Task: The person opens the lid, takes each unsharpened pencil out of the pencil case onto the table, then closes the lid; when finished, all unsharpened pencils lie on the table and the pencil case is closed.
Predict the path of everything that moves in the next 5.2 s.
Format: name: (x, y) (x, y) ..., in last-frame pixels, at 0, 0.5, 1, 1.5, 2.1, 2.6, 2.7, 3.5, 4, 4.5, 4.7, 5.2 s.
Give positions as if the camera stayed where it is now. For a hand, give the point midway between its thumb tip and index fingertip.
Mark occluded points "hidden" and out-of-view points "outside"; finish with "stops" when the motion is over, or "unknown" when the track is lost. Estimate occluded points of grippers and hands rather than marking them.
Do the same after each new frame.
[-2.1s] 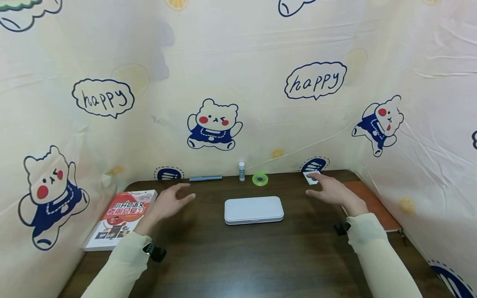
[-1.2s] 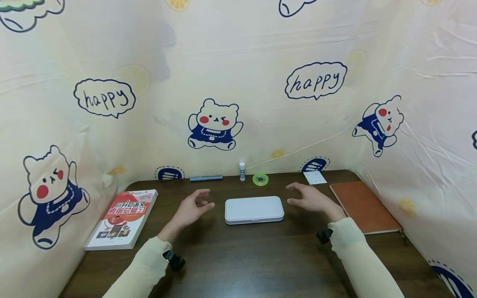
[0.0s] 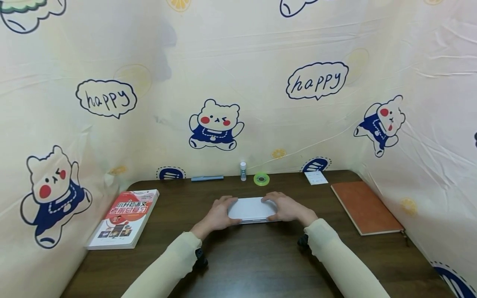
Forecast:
right hand: (256, 210) (253, 211) (252, 211) (252, 211) (252, 211) (252, 211) (253, 210) (255, 205) (258, 198) (265, 187) (267, 187) (274, 196)

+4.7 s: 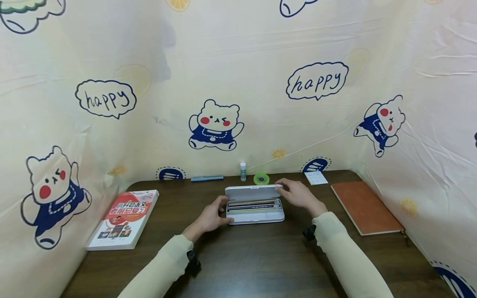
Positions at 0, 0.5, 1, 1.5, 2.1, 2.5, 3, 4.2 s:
red pencil: hidden hidden hidden (250, 210) (249, 209) (249, 209) (250, 209) (293, 198)
right hand: (267, 187) (274, 196) (266, 206) (263, 209) (262, 210) (263, 210) (263, 209) (305, 198)

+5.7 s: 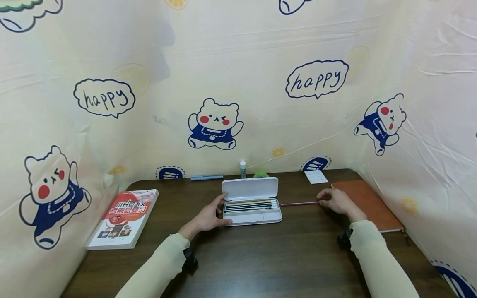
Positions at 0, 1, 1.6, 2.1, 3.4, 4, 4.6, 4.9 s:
dark blue pencil: hidden hidden (248, 209) (247, 207) (261, 202) (287, 199) (305, 202) (306, 206)
right hand: (312, 201) (277, 200) (262, 208) (261, 209) (276, 200) (299, 198) (318, 201) (318, 205)

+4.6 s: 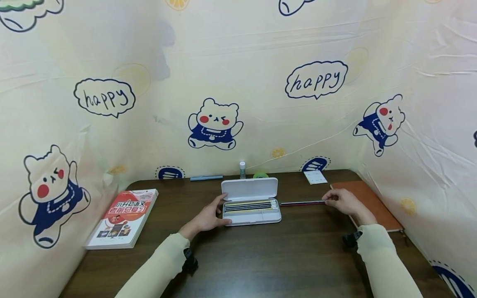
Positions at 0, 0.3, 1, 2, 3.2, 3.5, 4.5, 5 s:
yellow pencil: hidden hidden hidden (249, 209) (248, 209) (248, 209) (257, 204) (275, 202)
right hand: (317, 202) (317, 205) (314, 207) (279, 204) (262, 211) (261, 211) (271, 204) (288, 202)

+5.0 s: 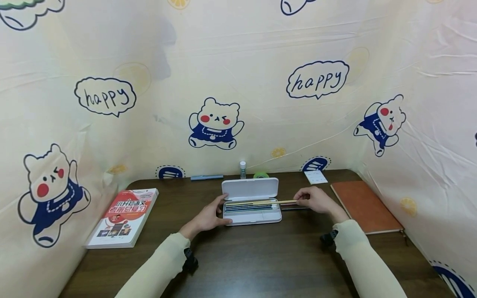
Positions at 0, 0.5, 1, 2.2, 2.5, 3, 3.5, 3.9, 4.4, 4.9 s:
yellow pencil: (277, 202) (297, 204) (307, 207) (306, 207) (314, 208) stops
right hand: (289, 202) (307, 204) (316, 208) (311, 207) (305, 204) (289, 204) (271, 206) (264, 208) (262, 206) (261, 205)

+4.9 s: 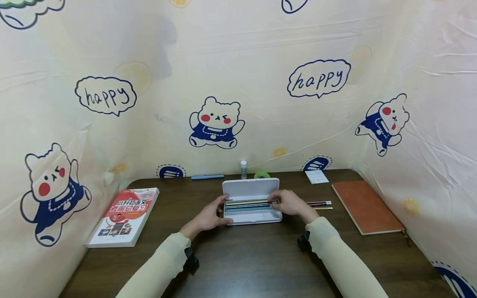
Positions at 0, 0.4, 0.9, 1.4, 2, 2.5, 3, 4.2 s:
blue-gray pencil: hidden hidden hidden (250, 205) (250, 206) (249, 207) (258, 204) (302, 207)
right hand: (262, 205) (261, 206) (260, 207) (259, 206) (259, 209) (261, 209) (272, 205) (313, 208)

